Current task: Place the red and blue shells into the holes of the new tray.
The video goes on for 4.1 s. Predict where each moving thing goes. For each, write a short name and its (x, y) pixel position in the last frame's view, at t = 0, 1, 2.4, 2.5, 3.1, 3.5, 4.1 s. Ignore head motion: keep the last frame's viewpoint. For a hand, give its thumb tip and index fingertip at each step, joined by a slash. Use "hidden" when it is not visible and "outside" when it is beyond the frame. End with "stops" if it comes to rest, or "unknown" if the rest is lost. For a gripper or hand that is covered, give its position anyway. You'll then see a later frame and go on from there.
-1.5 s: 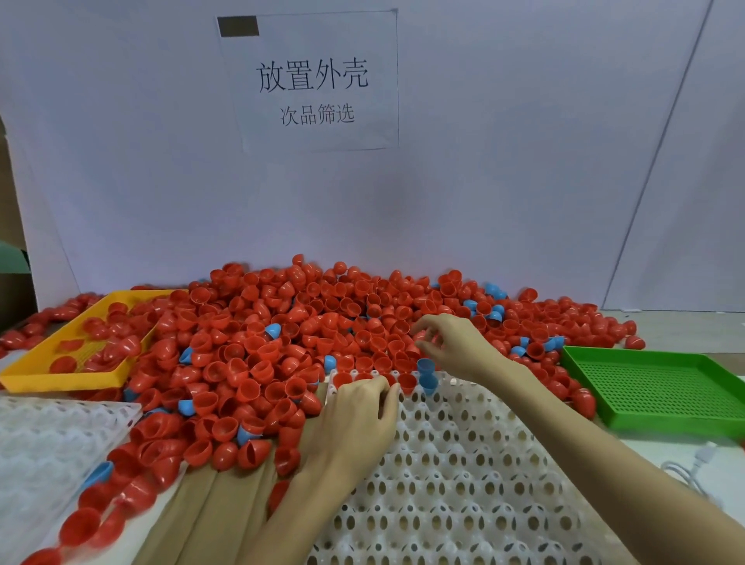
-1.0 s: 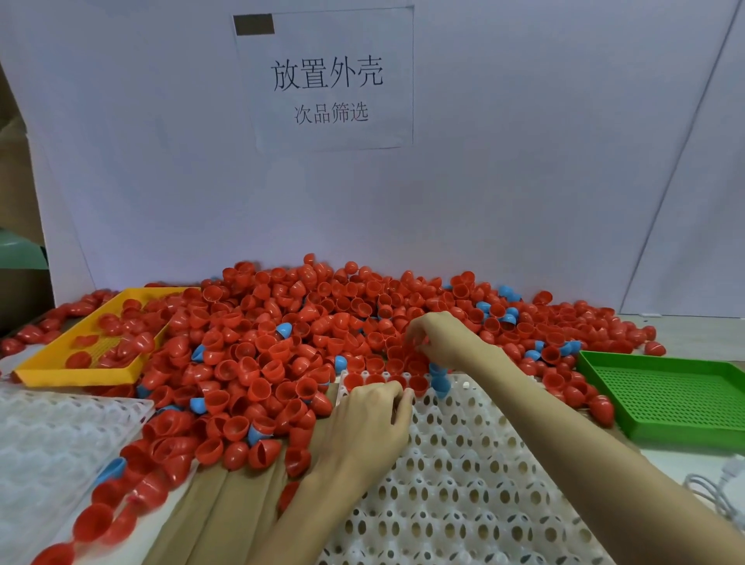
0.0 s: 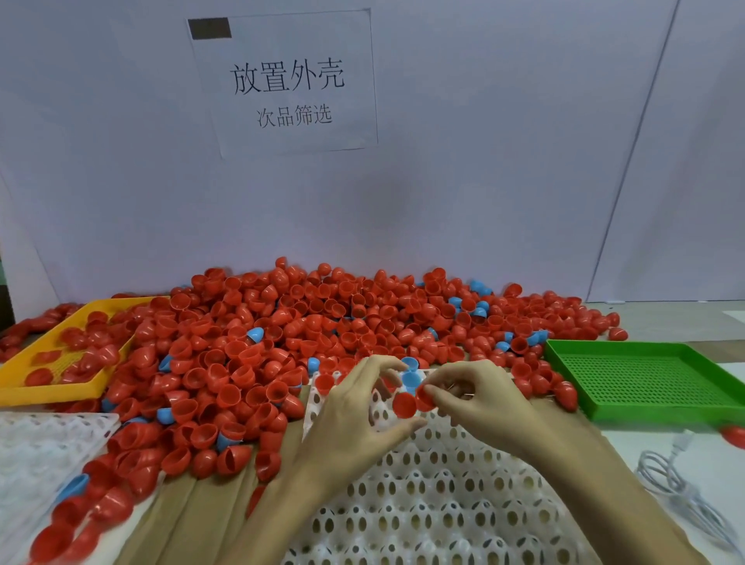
red hinged plastic shell: (413, 402) (422, 383) (449, 378) (446, 369) (430, 376) (430, 367) (430, 367)
left hand: (426, 415)/(407, 372) (416, 393)/(411, 363) (428, 417)/(420, 398) (428, 421)/(421, 400) (424, 421)/(416, 416) stops
right hand: (426, 385)/(418, 390) (433, 401)/(424, 374) (452, 384)/(441, 375) (454, 371)/(442, 362) (435, 365)/(425, 364) (432, 325)/(415, 313) (428, 332)/(419, 326)

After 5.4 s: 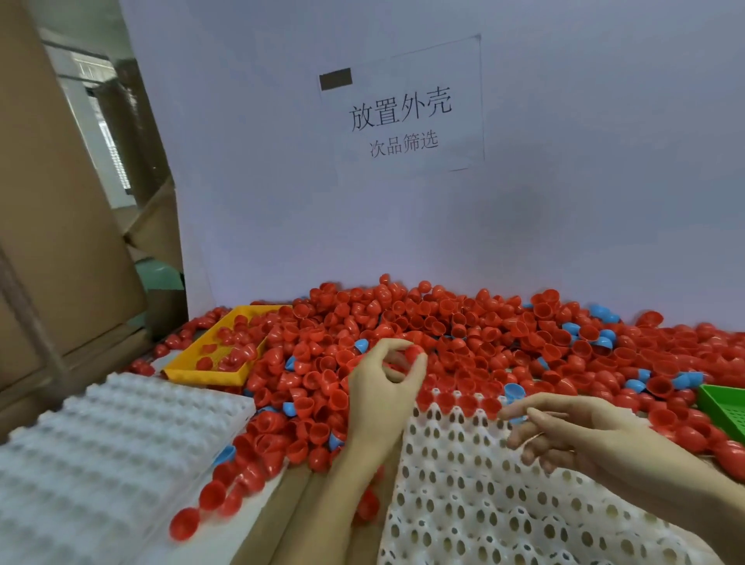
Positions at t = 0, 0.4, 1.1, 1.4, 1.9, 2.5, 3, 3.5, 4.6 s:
red hinged plastic shell: hidden hidden hidden (395, 332) (500, 378) (523, 413) (522, 414) (528, 424) (570, 406)
red hinged plastic shell: hidden hidden hidden hidden (450, 390) (488, 424) (516, 466) (508, 476) (485, 450)
left hand: (430, 360)/(424, 350) (290, 304)/(283, 312) (391, 332)/(387, 315) (398, 342)/(396, 323) (496, 387)/(492, 351) (520, 423)/(511, 402) (520, 424)/(516, 409) (529, 435)/(524, 410) (515, 429)/(501, 421)
right hand: (530, 413)/(504, 414) (514, 436)/(495, 449) (525, 424)/(507, 436) (528, 423)/(510, 434) (536, 406)/(523, 358) (526, 431)/(518, 400) (535, 412)/(520, 403) (526, 421)/(521, 418) (578, 396)/(565, 391)

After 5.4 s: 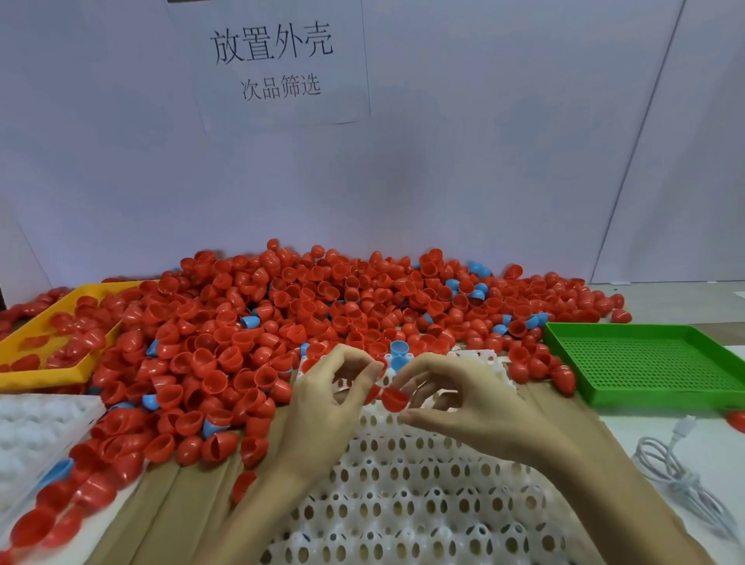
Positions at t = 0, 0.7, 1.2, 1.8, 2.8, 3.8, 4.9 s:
red hinged plastic shell: (385, 397) (398, 365) (414, 381) (473, 340) (464, 359) stops
red hinged plastic shell: hidden hidden hidden hidden (452, 319) (399, 360) (404, 376)
left hand: (379, 363)/(380, 369) (388, 373)/(394, 373) (401, 389)/(417, 398) (399, 395)/(405, 412) (401, 394)/(407, 421) (405, 388)/(390, 356) (399, 387)/(384, 349)
right hand: (399, 415)/(394, 387) (427, 365)/(409, 363) (412, 385)/(408, 379) (474, 336)/(466, 333) (451, 317)/(449, 310) (401, 350)/(389, 336) (414, 396)/(407, 367)

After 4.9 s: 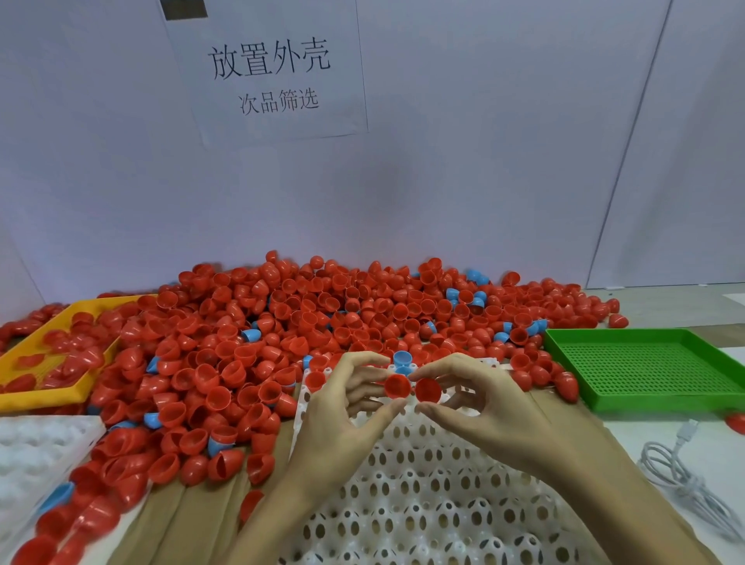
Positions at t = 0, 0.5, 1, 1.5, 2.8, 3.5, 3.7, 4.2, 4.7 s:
red hinged plastic shell: (412, 388) (409, 386) (419, 404) (490, 363) hidden (489, 367) stops
red hinged plastic shell: hidden hidden hidden hidden (403, 311) (413, 401) (409, 389) stops
left hand: (408, 400)/(391, 361) (401, 394)/(399, 367) (404, 385)/(401, 365) (426, 415)/(421, 429) (419, 407)/(412, 438) (433, 432)/(404, 391) (419, 407)/(404, 389) (405, 406)/(402, 378) (403, 391)/(397, 366)
right hand: (422, 407)/(413, 379) (422, 402)/(419, 371) (425, 404)/(416, 392) (497, 360)/(484, 350) (402, 324)/(397, 300) (402, 394)/(396, 385) (418, 372)/(406, 386) (412, 400)/(410, 379) (409, 421)/(412, 367)

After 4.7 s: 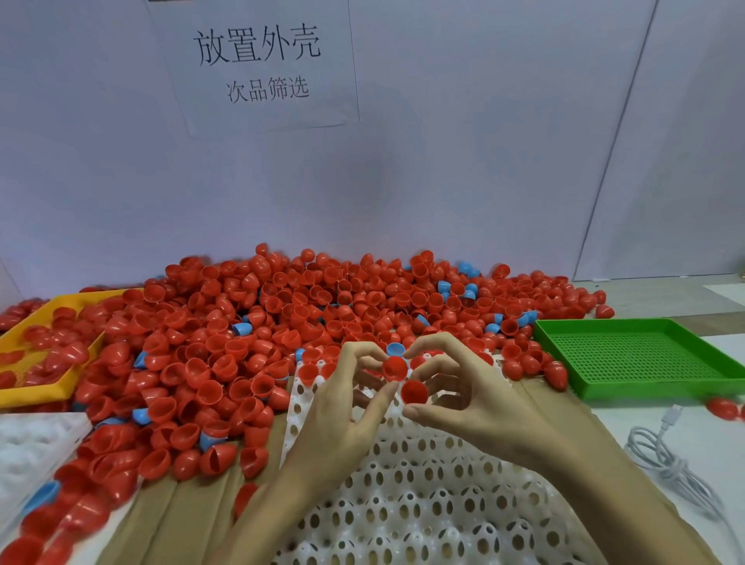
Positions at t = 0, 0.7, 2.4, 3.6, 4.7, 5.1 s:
red hinged plastic shell: (404, 380) (410, 386) (303, 401) stops
red hinged plastic shell: hidden hidden (334, 331) (396, 365) (329, 401) (329, 400)
left hand: (398, 382)/(393, 356) (391, 386)/(390, 389) (366, 380)/(380, 367) (375, 360)/(388, 361) (331, 389)/(340, 373) (261, 363)/(281, 350)
right hand: (405, 411)/(407, 358) (415, 393)/(406, 382) (341, 339)/(330, 319) (417, 367)/(400, 346) (423, 371)/(409, 356) (425, 369)/(412, 354)

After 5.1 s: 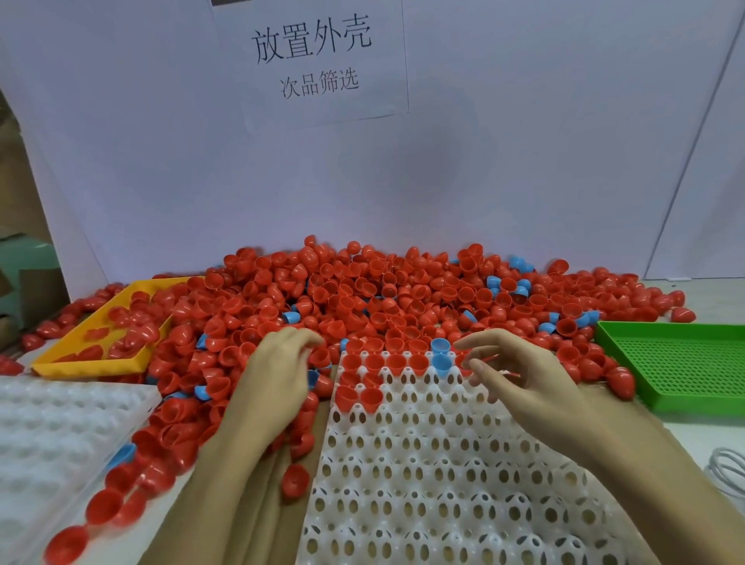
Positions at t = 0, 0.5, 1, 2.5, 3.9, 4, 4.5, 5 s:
red hinged plastic shell: hidden (320, 357) (351, 321) (456, 388) (437, 382) (424, 379) (394, 392) (395, 393)
left hand: (308, 350)/(326, 339) (323, 358)/(330, 348) (343, 327)/(345, 319) (452, 409)/(443, 376) (342, 354)/(337, 356) (340, 355)/(333, 355) (379, 370)/(377, 356) (385, 382)/(382, 380)
right hand: (472, 366)/(459, 350) (469, 372)/(453, 362) (468, 371)/(454, 362) (465, 349)/(463, 413) (446, 381)/(443, 375) (434, 374)/(431, 370) (396, 383)/(393, 376) (420, 369)/(415, 370)

